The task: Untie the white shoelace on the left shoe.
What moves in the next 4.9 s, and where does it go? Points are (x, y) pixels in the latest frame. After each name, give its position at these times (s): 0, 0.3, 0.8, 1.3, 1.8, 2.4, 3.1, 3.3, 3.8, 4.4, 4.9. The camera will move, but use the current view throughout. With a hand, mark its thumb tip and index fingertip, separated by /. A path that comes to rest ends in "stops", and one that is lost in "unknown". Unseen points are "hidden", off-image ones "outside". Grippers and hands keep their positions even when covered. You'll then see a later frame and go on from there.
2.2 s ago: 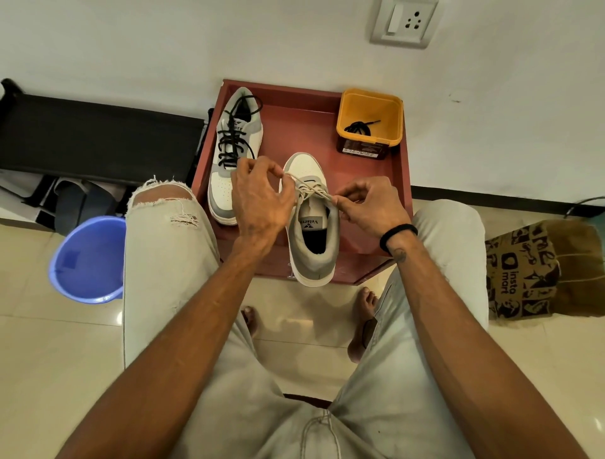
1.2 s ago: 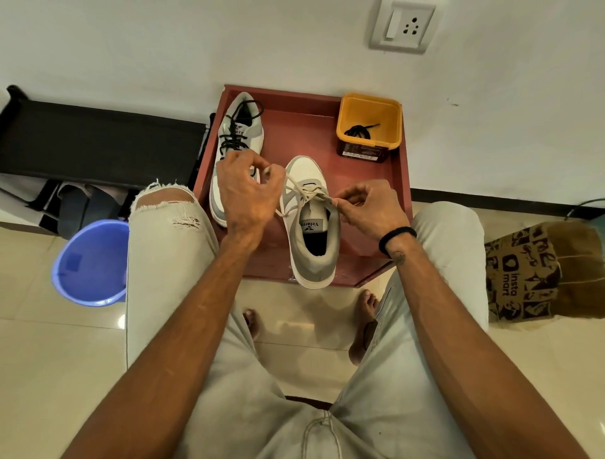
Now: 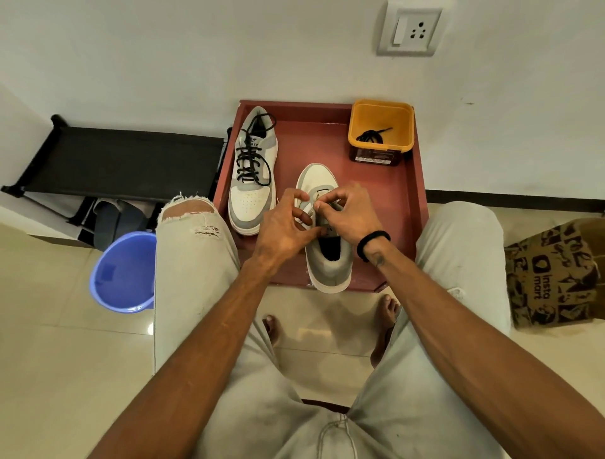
white shoelace: (318, 202) (320, 201) (325, 200) (319, 203) (328, 197) (339, 197) (327, 198) (320, 197) (307, 202) (323, 198) (327, 199)
left hand: (328, 229)/(307, 198) (319, 217)/(308, 211) (318, 216)/(308, 208) (317, 216)/(307, 206) (317, 215)/(308, 207) (317, 216)/(309, 196) (321, 199)/(317, 197) (299, 181)/(299, 183) (257, 171)/(248, 173) (305, 183)/(278, 175) (325, 212)/(314, 197)
right hand: (318, 203)/(316, 206) (331, 198)/(329, 201) (347, 181)/(347, 180) (323, 215)/(323, 204) (336, 191)/(339, 193) (375, 162)/(376, 166) (339, 219)/(349, 216) (337, 218)/(349, 217) (338, 212)/(343, 199) (344, 202)/(342, 213) (343, 207)/(337, 191)

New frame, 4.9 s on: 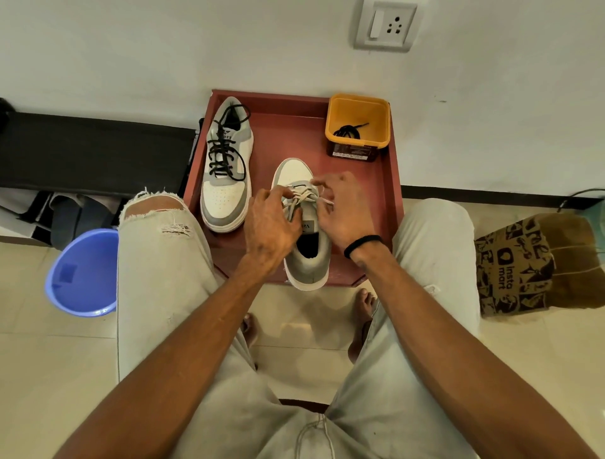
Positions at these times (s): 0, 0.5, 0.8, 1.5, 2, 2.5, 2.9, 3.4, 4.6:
white shoelace: (303, 195) (293, 194) (298, 194) (302, 193) (297, 193) (313, 194) (317, 194) (311, 197) (299, 193)
left hand: (301, 208)/(290, 193) (297, 203)/(295, 202) (294, 201)/(292, 201) (293, 200)/(290, 201) (291, 201)/(290, 199) (292, 200)/(287, 202) (293, 201)/(290, 206) (302, 211)/(298, 198) (268, 183)/(265, 183)
right hand: (320, 203)/(314, 187) (305, 204)/(306, 202) (309, 193)/(311, 193) (315, 190)/(311, 182) (303, 199)/(306, 199) (341, 179)/(343, 179) (369, 174)/(365, 169) (313, 214)/(322, 199) (321, 203)/(326, 211)

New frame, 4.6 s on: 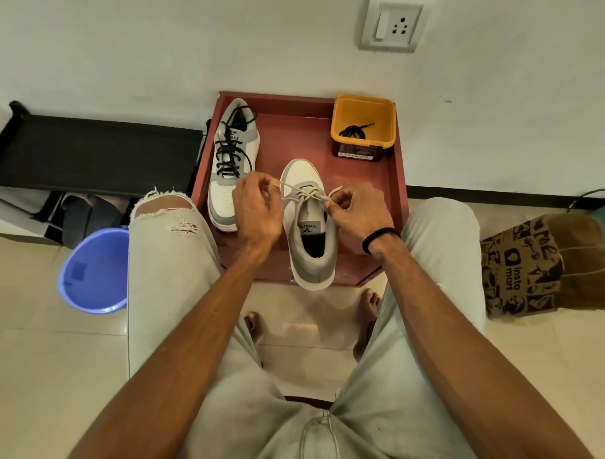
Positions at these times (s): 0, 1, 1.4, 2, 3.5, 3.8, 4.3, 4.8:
white and grey sneaker with white lace: (309, 225) (313, 215) (313, 209) (307, 208) (310, 236) stops
white shoelace: (304, 192) (319, 194) (319, 192) (306, 191) (304, 201) (316, 199) (301, 207) (319, 199)
left hand: (274, 182)/(271, 183) (320, 197)/(314, 185) (318, 203)/(313, 194) (270, 157)/(248, 151) (297, 212)/(297, 213) stops
right hand: (327, 202)/(331, 210) (326, 200)/(331, 205) (322, 201)/(328, 201) (324, 200)/(328, 202) (317, 196)/(318, 196) (333, 189)/(336, 181) (307, 204)/(301, 202) (351, 178)/(341, 180)

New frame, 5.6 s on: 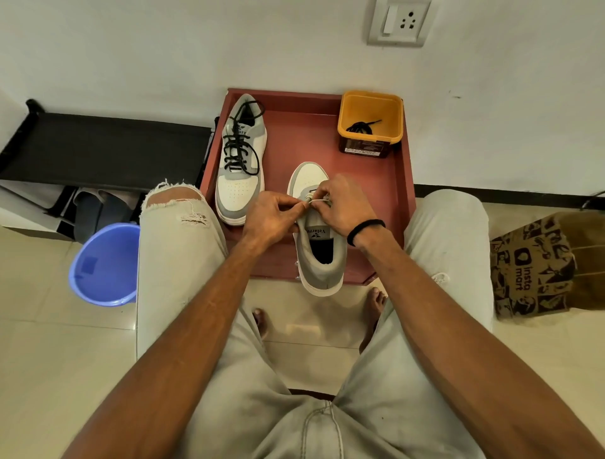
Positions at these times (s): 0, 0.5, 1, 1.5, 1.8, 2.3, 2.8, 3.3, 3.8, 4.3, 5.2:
white shoelace: (313, 200) (326, 196) (325, 196) (333, 201) (328, 196) (325, 201) (324, 193) (326, 193) (319, 192) (318, 190) (326, 197)
left hand: (306, 203)/(306, 205) (307, 202)/(304, 203) (306, 204)/(305, 203) (310, 197)/(304, 189) (312, 207)/(318, 197) (326, 207)/(315, 199) (323, 206)/(318, 195) (318, 199)/(313, 199) (315, 187)/(306, 177) (300, 181)/(296, 181) (324, 205)/(322, 202)
right hand: (313, 202)/(314, 202) (341, 186)/(340, 183) (342, 188)/(346, 187) (364, 182)/(362, 181) (331, 189)/(342, 176) (335, 208)/(335, 210) (331, 200)/(331, 205) (333, 202)/(331, 208) (333, 198)/(333, 202) (334, 200)/(333, 208) (338, 205)/(338, 213)

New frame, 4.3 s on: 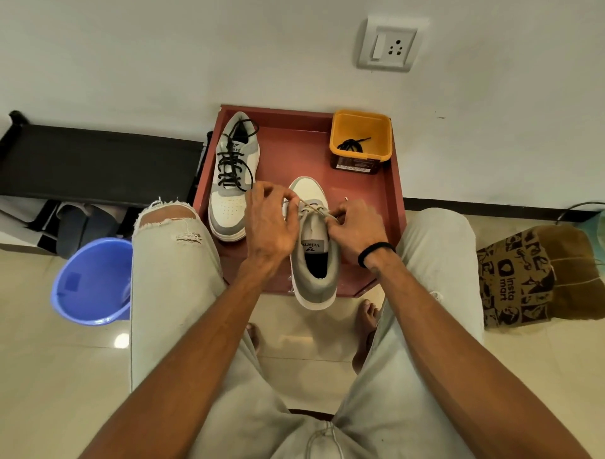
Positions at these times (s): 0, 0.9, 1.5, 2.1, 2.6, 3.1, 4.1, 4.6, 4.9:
white and grey sneaker with white lace: (313, 243) (317, 247) (314, 255) (316, 257) (316, 272) (315, 270) (315, 272) (319, 273) (320, 275)
white shoelace: (312, 208) (320, 214) (318, 232) (324, 240) (322, 244) (328, 244) (322, 247) (329, 244) (328, 248)
left hand: (295, 199)/(290, 199) (318, 222)/(316, 219) (269, 229)/(271, 234) (307, 255)/(303, 232) (311, 268)/(308, 246) (311, 273)/(312, 253) (310, 270)/(308, 252) stops
right hand: (328, 218)/(327, 225) (332, 222)/(332, 230) (335, 248)/(334, 250) (333, 259)/(330, 250) (329, 270)/(324, 247) (311, 269)/(316, 261) (315, 268)/(315, 258) (363, 236)/(357, 237) (358, 212)/(354, 213)

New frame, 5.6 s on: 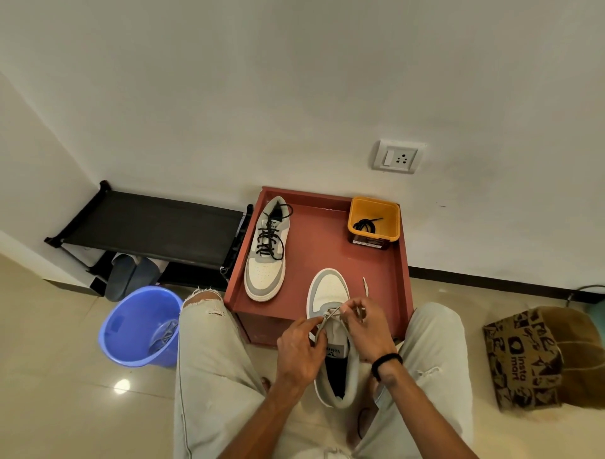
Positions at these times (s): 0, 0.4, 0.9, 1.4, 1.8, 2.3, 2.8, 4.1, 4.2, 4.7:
white and grey sneaker with white lace: (334, 338) (334, 339) (334, 338) (335, 333) (329, 319) (326, 317) (329, 321) (331, 319) stops
white shoelace: (337, 313) (342, 317) (354, 310) (350, 305) (340, 293) (325, 285) (333, 290) (326, 285) (322, 284) (320, 292)
left hand: (325, 330)/(323, 316) (325, 330)/(323, 316) (325, 331)/(323, 317) (324, 310)/(329, 291) (322, 301)/(333, 285) (313, 276)/(307, 278) (329, 290)/(326, 286) (305, 273)/(300, 270) (297, 268)/(291, 266) (301, 266)/(293, 256)
right hand: (344, 307)/(345, 310) (363, 292)/(363, 293) (368, 266)/(379, 258) (350, 317)/(351, 319) (345, 303)/(341, 307) (338, 290)/(346, 307) (339, 296)/(345, 307) (345, 292)/(348, 302) (349, 292)/(352, 303) (353, 295)/(354, 285)

